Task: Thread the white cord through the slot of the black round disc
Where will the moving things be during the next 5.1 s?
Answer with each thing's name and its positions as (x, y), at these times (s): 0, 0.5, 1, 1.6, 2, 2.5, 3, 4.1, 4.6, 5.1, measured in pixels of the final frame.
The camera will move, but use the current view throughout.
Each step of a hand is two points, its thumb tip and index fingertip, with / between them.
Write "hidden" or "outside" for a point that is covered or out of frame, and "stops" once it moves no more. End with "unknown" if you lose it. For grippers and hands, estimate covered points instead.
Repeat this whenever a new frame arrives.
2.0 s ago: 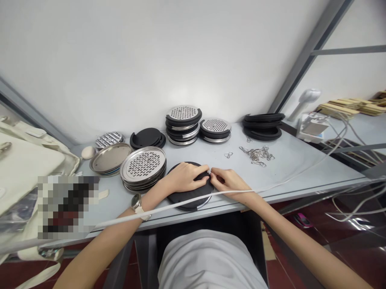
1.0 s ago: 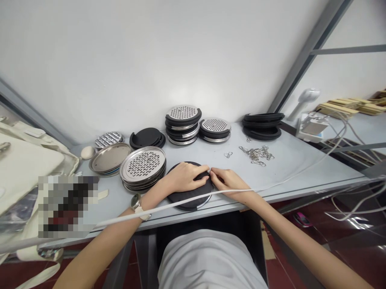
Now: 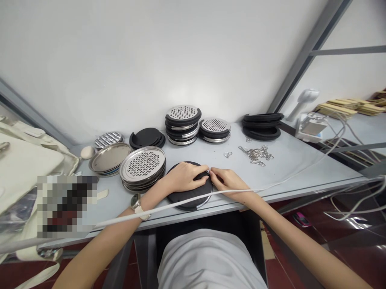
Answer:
small metal hook clip: (209, 170) (209, 170) (209, 167) (209, 171) (209, 171) (209, 170) (209, 170) (211, 165) (202, 167) (190, 170)
left hand: (207, 179)/(206, 176) (206, 178)/(206, 176) (205, 176)/(201, 171) (205, 179)/(202, 174) (206, 178)/(207, 172) (206, 179)/(205, 175) (206, 179)/(205, 175) (205, 176)/(202, 175) (204, 180)/(197, 182) unknown
right hand: (211, 173)/(213, 182) (211, 173)/(217, 182) (212, 170)/(219, 178) (211, 174)/(217, 182) (211, 175)/(214, 183) (210, 175)/(213, 183) (210, 174)/(215, 182) (213, 170)/(219, 178) (200, 174)/(194, 176) (194, 169)/(190, 179)

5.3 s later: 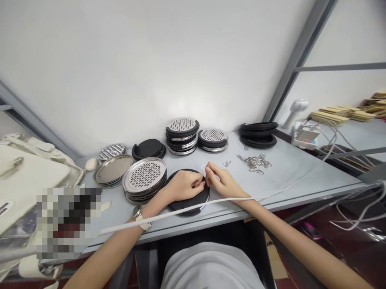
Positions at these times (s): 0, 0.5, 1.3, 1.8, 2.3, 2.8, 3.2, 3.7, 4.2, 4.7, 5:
small metal hook clip: (204, 168) (204, 175) (205, 174) (205, 175) (204, 175) (204, 176) (204, 175) (204, 175) (204, 175) (208, 175) (204, 175)
left hand: (203, 185)/(198, 188) (201, 183)/(197, 182) (203, 182)/(202, 179) (204, 183)/(202, 182) (204, 184)/(202, 181) (204, 184)/(201, 180) (204, 184)/(201, 180) (204, 183)/(202, 181) (204, 184)/(203, 181) (203, 183)/(205, 181) (203, 183)/(203, 173)
right hand: (207, 171)/(209, 180) (206, 175)/(207, 182) (207, 179)/(207, 183) (207, 179)/(207, 184) (206, 180)/(207, 184) (206, 180)/(207, 184) (206, 180)/(207, 184) (207, 180)/(207, 184) (207, 179)/(208, 184) stops

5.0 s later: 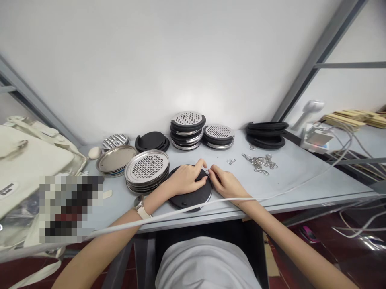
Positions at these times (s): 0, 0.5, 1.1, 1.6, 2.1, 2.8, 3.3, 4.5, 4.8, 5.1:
left hand: (206, 178)/(206, 168) (206, 178)/(206, 175) (205, 178)/(205, 170) (207, 178)/(204, 174) stops

